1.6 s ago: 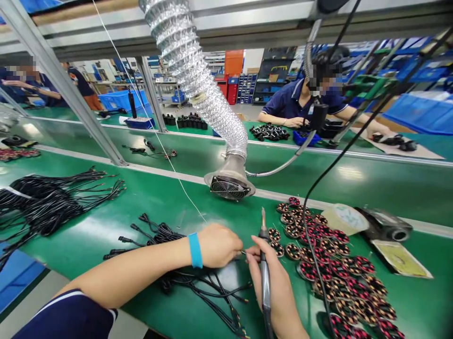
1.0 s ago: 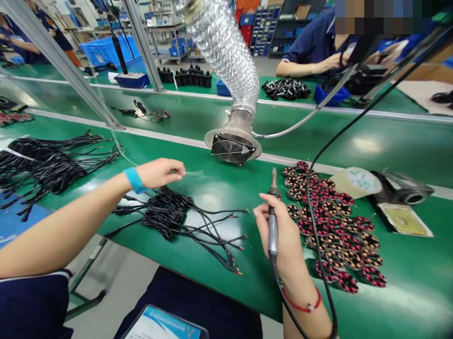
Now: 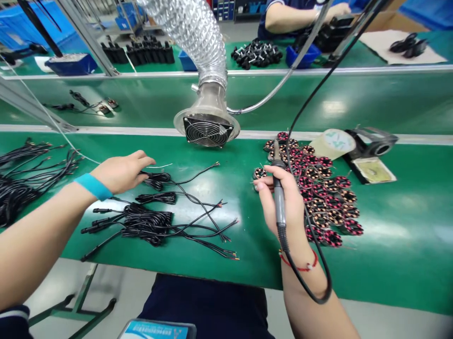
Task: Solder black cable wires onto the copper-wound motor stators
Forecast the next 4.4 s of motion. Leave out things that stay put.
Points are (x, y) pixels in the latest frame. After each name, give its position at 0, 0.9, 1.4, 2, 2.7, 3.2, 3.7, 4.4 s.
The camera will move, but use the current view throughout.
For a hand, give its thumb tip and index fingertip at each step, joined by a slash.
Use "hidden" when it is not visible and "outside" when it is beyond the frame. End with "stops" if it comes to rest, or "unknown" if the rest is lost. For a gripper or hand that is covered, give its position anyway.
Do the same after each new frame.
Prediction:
soldering iron: (280, 200) (242, 206) (231, 208) (267, 197) (245, 200) (241, 196) (244, 195) (247, 189)
copper-wound motor stator: (266, 186) (266, 186) (266, 186) (261, 185) (236, 187) (233, 182) (235, 184) (225, 183)
bundled black cable: (157, 180) (151, 178) stops
bundled black cable: (157, 198) (154, 201) (152, 201) (149, 201) hidden hidden hidden hidden
left hand: (148, 174)/(154, 166) (214, 212)/(206, 209) (215, 205)/(208, 210) (220, 201)/(216, 203) (216, 200)/(214, 200) (222, 175)/(219, 185) (221, 184)/(224, 183) (217, 177)/(217, 183)
right hand: (261, 184)/(264, 168) (239, 203)/(229, 187) (230, 204)/(219, 191) (271, 190)/(261, 175) (246, 197)/(236, 177) (238, 193)/(233, 174) (238, 193)/(236, 172) (236, 184)/(239, 170)

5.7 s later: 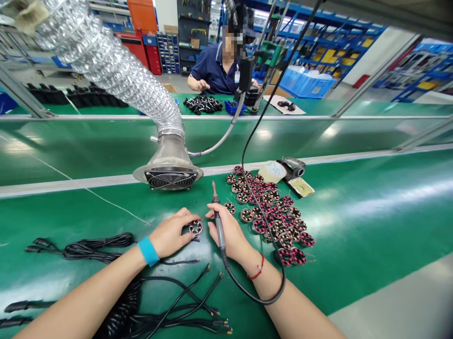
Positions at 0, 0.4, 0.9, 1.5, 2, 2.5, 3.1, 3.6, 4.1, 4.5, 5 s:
soldering iron: (219, 229) (216, 230) (216, 229) (223, 230) (213, 235) (216, 234) (216, 236) (216, 238) (213, 241) (220, 242) (232, 254)
copper-wound motor stator: (195, 226) (197, 229) (198, 229) (199, 229) (200, 228) (198, 230) (196, 229) (193, 233) (187, 237) (197, 229) (198, 229)
left hand: (192, 234)/(202, 221) (194, 235)/(204, 222) (193, 235)/(204, 222) (192, 223)/(193, 224) (194, 226)/(190, 232) (185, 248)/(184, 246) (189, 233)/(182, 232) (190, 224)/(184, 234) (193, 233)/(185, 243) (187, 238)/(184, 240) (189, 227)/(188, 230)
right hand: (212, 224)/(206, 208) (207, 222)/(202, 209) (205, 222)/(202, 208) (210, 227)/(206, 210) (200, 236)/(199, 214) (207, 229)/(202, 213) (203, 229)/(203, 210) (197, 231)/(201, 210) (194, 234)/(198, 213) (204, 231)/(201, 212) (212, 241)/(209, 225)

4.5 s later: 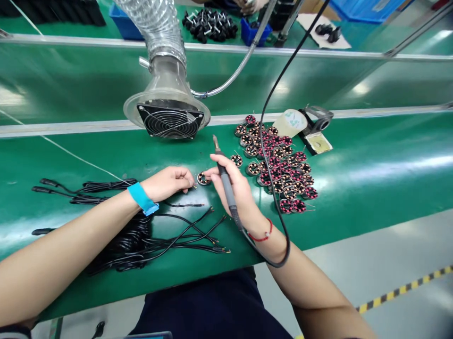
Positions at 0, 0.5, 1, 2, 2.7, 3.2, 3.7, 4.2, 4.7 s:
soldering iron: (228, 188) (240, 199) (250, 206) (248, 204) (247, 204) (216, 182) (207, 184) (205, 188) (212, 186)
copper-wound motor stator: (203, 178) (204, 178) (204, 178) (204, 178) (204, 178) (202, 178) (193, 179) stops
left hand: (194, 185)/(190, 187) (195, 175)/(194, 179) (194, 179)/(190, 183) (192, 179)/(190, 182) (192, 178)/(190, 182) (193, 178)/(190, 182) (191, 178)/(189, 182) (189, 178)/(186, 177) (189, 179)/(189, 181)
right hand: (211, 178)/(208, 159) (219, 188)/(217, 173) (224, 191)/(224, 179) (218, 195)/(219, 185) (219, 194)/(220, 181) (204, 178)/(200, 159) (201, 177)/(193, 161) (197, 179)/(191, 163) (199, 178)/(198, 158)

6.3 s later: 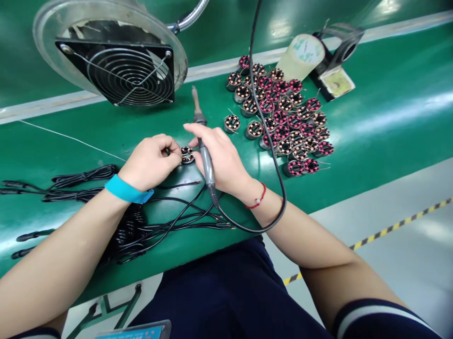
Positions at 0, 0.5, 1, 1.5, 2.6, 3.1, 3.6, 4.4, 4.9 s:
soldering iron: (206, 158) (256, 195) (257, 191) (259, 190) (204, 159) (198, 165) (202, 161) (214, 151) (211, 155)
left hand: (177, 157)/(178, 160) (178, 155)/(179, 158) (178, 155)/(178, 158) (178, 154)/(178, 157) (179, 151)/(179, 156) (174, 154)/(173, 152) (175, 151)/(173, 151) (178, 149)/(178, 153) (177, 150)/(178, 152)
right hand: (199, 150)/(183, 128) (219, 178)/(220, 167) (217, 175)/(219, 169) (218, 174)/(219, 168) (200, 151)/(186, 129) (189, 152)/(179, 131) (191, 150)/(180, 126) (200, 149)/(197, 117) (200, 147)/(189, 120)

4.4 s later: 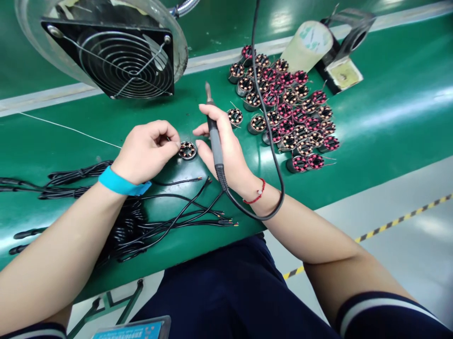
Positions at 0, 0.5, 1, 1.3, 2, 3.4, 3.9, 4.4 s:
soldering iron: (216, 146) (213, 151) (280, 135) (277, 138) (278, 136) (213, 149) (216, 151) (207, 154)
right hand: (201, 144)/(198, 110) (201, 142)/(189, 113) (223, 123)/(214, 127) (221, 131)/(216, 137) (222, 127)/(220, 136) (199, 141)/(189, 118) (202, 141)/(192, 118) (195, 141)/(183, 122)

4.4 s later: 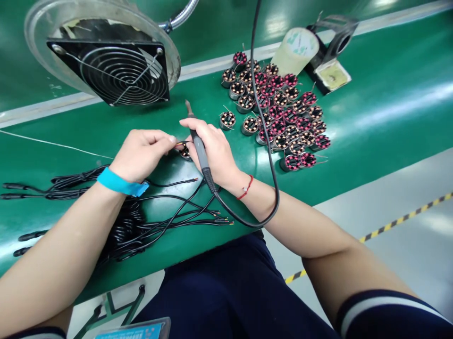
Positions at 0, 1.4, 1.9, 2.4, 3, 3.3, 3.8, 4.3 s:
soldering iron: (202, 155) (215, 149) (211, 151) (216, 144) (214, 146) (213, 151) (216, 146) (219, 145)
copper-wound motor stator: (184, 150) (153, 119) stops
copper-wound motor stator: (227, 120) (192, 150) (188, 151) (194, 154) (193, 155) (196, 156) (194, 155) (192, 155)
left hand: (178, 142)/(179, 152) (197, 156)/(188, 149) (196, 156)/(190, 149) (195, 159)/(195, 148) (195, 162)/(195, 151) (196, 160)/(195, 150) (195, 161)/(194, 152) (180, 154)/(180, 161)
right hand: (191, 143)/(179, 125) (204, 144)/(196, 122) (196, 149)/(182, 128) (201, 146)/(192, 123) (196, 147)/(190, 123) (205, 146)/(190, 130) (200, 147)/(190, 123) (203, 145)/(192, 119)

